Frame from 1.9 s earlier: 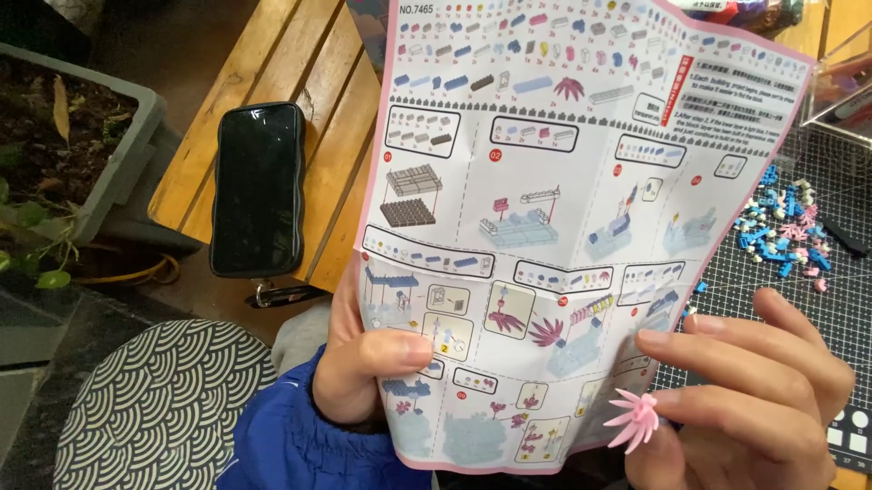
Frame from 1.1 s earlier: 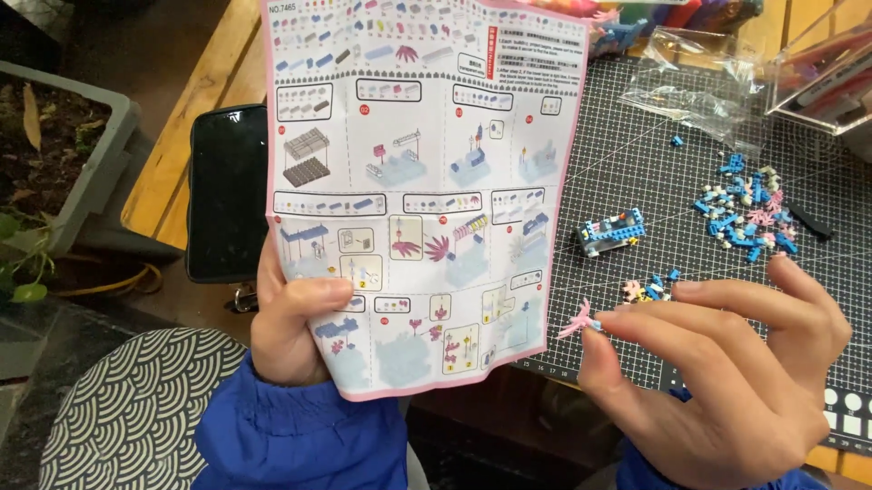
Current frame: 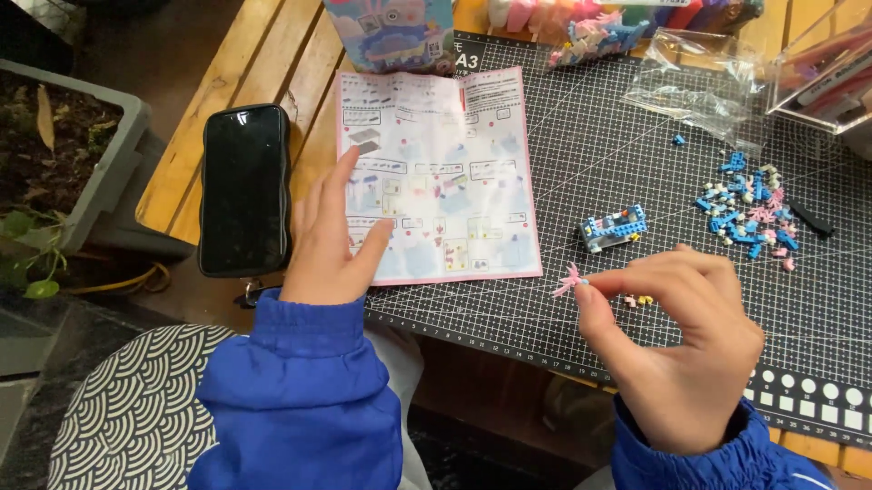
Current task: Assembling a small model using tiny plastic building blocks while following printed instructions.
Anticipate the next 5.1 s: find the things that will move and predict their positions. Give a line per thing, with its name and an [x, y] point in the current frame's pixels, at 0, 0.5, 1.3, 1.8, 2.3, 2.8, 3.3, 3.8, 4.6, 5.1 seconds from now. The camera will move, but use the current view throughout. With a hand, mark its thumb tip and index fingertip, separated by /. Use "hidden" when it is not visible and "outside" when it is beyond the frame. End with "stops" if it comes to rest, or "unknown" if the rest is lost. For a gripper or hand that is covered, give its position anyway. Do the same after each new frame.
pink spiky frond piece: [568, 282] [561, 285] [541, 273] [554, 204] [579, 200] [582, 207] [586, 210] [585, 213] [581, 212] [651, 201]
left hand: [384, 222]/[354, 154] [560, 300]/[565, 264] [537, 281]/[550, 256] [550, 216]/[547, 221] [571, 213]/[576, 197] [572, 218]/[578, 202] [578, 222]/[576, 213] [570, 225]/[577, 210] [567, 225]/[575, 213] [595, 252]/[564, 179]
right hand: [579, 279]/[592, 290] [573, 285]/[584, 286] [552, 273]/[560, 274] [593, 237]/[605, 217] [592, 239]/[606, 214] [588, 240]/[601, 217] [590, 238]/[601, 215] [588, 230]/[601, 224] [589, 217]/[596, 223] [641, 221]/[636, 212]

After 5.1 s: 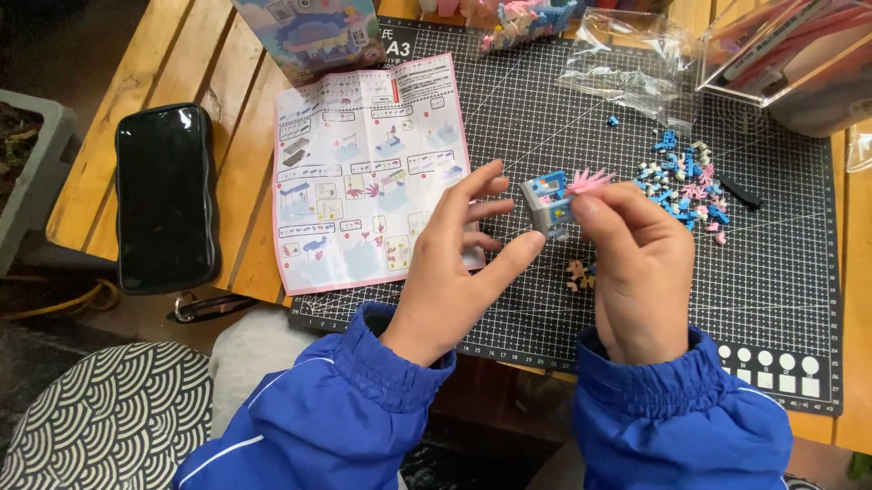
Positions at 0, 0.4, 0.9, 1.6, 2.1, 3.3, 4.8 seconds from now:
pink spiky frond piece: [587, 182] [539, 207] [528, 215] [528, 216] [527, 218] [528, 216] [522, 198]
left hand: [533, 238]/[501, 165] [520, 233]/[510, 159] [519, 229]/[535, 188] [517, 234]/[536, 196] [519, 232]/[534, 198] [518, 234]/[534, 192] [491, 218]/[493, 207]
right hand: [579, 203]/[575, 194] [539, 210]/[552, 210] [537, 226]/[546, 208] [540, 217]/[547, 213] [538, 221]/[547, 218] [539, 225]/[546, 210] [528, 248]/[565, 179]

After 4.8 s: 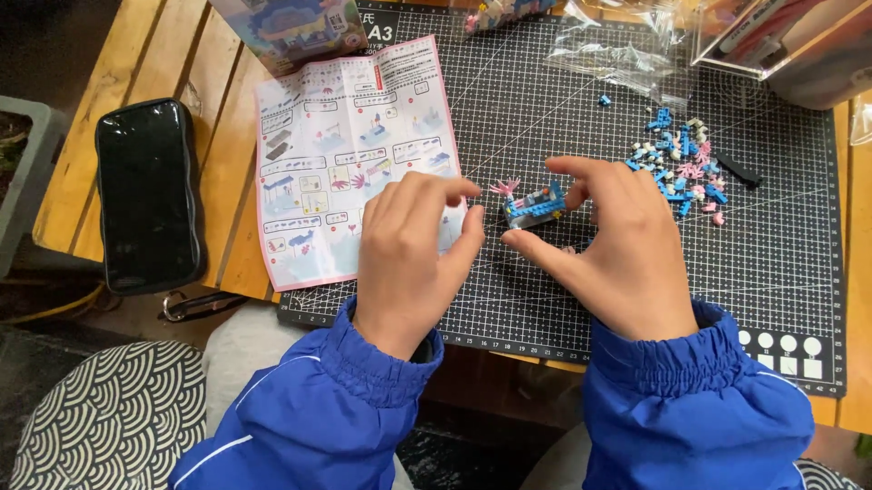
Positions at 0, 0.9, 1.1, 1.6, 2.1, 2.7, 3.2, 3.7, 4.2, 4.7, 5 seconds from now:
pink-bordered instruction sheet: [358, 163] [358, 163] [358, 163] [358, 163] [358, 163] [367, 161] [359, 133] [386, 145] [405, 149] stops
pink spiky frond piece: [504, 188] [508, 199] [511, 200] [514, 200] [518, 187] [517, 188] [516, 189] [527, 181] [537, 174] stops
blue and grey block model: [535, 208] [538, 220] [539, 222] [540, 222] [552, 209] [546, 206] [543, 204] [551, 207] stops
left hand: [473, 209]/[474, 198] [523, 237]/[496, 232] [516, 227]/[493, 237] [514, 227]/[497, 235] [400, 220]/[367, 176] [290, 206]/[226, 138] [273, 194]/[200, 126] [271, 209]/[218, 131] [276, 212]/[230, 134] stops
right hand: [514, 238]/[550, 166] [512, 195]/[529, 208] [514, 195]/[531, 213] [520, 201]/[534, 218] [520, 185]/[539, 200] [521, 199]/[539, 199] [535, 214]/[559, 200] [543, 212]/[561, 201] [541, 205]/[566, 203] [546, 207]/[568, 194] [549, 209]/[569, 196]

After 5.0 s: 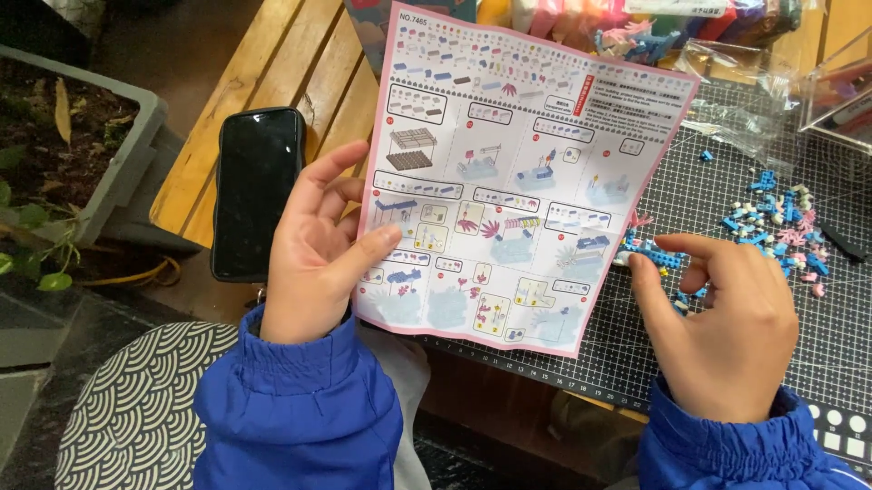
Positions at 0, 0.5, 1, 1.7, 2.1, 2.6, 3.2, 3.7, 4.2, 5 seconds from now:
pink-bordered instruction sheet: [514, 185] [478, 221] [485, 227] [496, 227] stops
pink spiky frond piece: [640, 220] [644, 233] [644, 233] [644, 233] [644, 233] [644, 233] [644, 233] [655, 247] stops
blue and grey block model: [653, 255] [660, 267] [660, 267] [660, 267] [660, 267] [660, 267] [660, 267] [664, 287] stops
left hand: [396, 229]/[361, 151] [407, 234]/[373, 164] [410, 232]/[379, 170] [627, 320]/[620, 255] [630, 317]/[626, 263] [625, 296]/[625, 264] [596, 287]/[619, 247] [609, 290]/[632, 259] [623, 294]/[632, 274] [631, 295]/[635, 275]
right hand: [641, 256]/[664, 247] [729, 319]/[717, 314] [698, 308]/[695, 295] [685, 301]/[694, 305] [712, 291]/[719, 292] [703, 281]/[715, 280] [627, 270]/[669, 262] [634, 269]/[656, 275] [658, 290]/[665, 283] [663, 291]/[689, 279]

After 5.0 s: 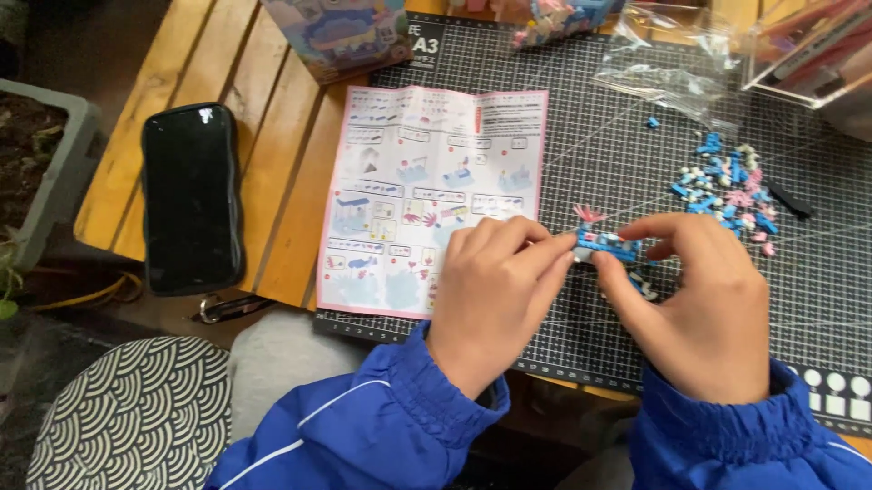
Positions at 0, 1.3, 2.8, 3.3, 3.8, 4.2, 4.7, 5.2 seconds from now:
pink-bordered instruction sheet: [433, 201] [433, 201] [438, 205] [440, 207] [443, 187] [447, 189] stops
pink spiky frond piece: [587, 215] [571, 228] [565, 235] [564, 232] [566, 233] [567, 235] [567, 236] [569, 228]
blue and grey block model: [605, 246] [595, 225] stops
left hand: [570, 259]/[574, 239] [553, 260]/[568, 217] [390, 218]/[342, 162] [363, 210]/[329, 151] [344, 210]/[302, 148] [348, 214]/[306, 152] [351, 216]/[309, 154] [357, 200]/[317, 137]
right hand: [603, 253]/[627, 238] [585, 242]/[590, 230] [574, 238]/[588, 236] [575, 237]/[587, 235] [578, 239]/[589, 232] [580, 240]/[591, 238] [579, 241]/[594, 236] [590, 259]/[615, 221]

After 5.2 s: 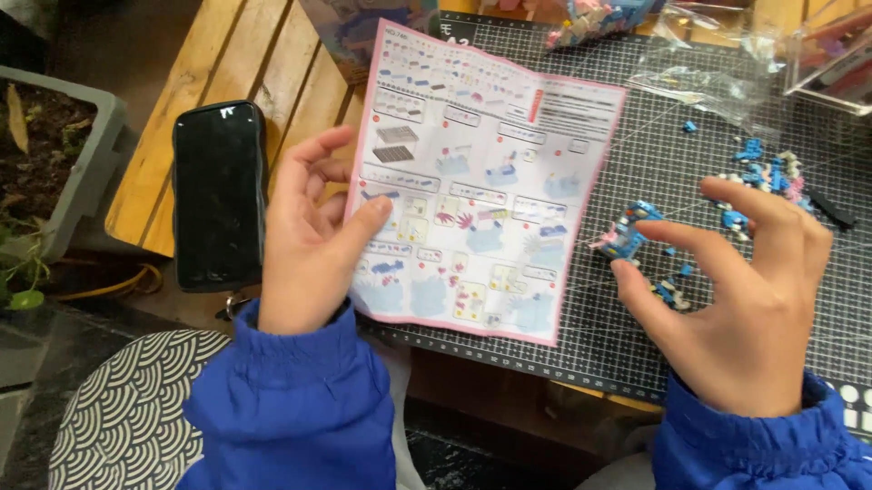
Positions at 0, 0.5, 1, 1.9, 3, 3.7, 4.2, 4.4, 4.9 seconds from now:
pink-bordered instruction sheet: [480, 191] [458, 175] [453, 170] stops
tiny blue brick: [685, 269] [685, 269] [685, 269] [685, 269] [662, 245] [654, 264] [648, 278] stops
left hand: [387, 201]/[347, 137] [435, 167]/[403, 88] [597, 252]/[616, 206] [597, 255]/[599, 246] [576, 271]/[612, 217] [642, 273]/[654, 258] [632, 287]/[646, 262] [630, 291]/[646, 266] [639, 287]/[648, 267]
right hand: [621, 265]/[650, 227] [689, 266]/[691, 256] [662, 250]/[670, 238] [706, 233]/[709, 225] [666, 244]/[684, 234] [658, 274]/[669, 256] [654, 275]/[674, 261] [660, 276]/[670, 268] [660, 279]/[666, 268]

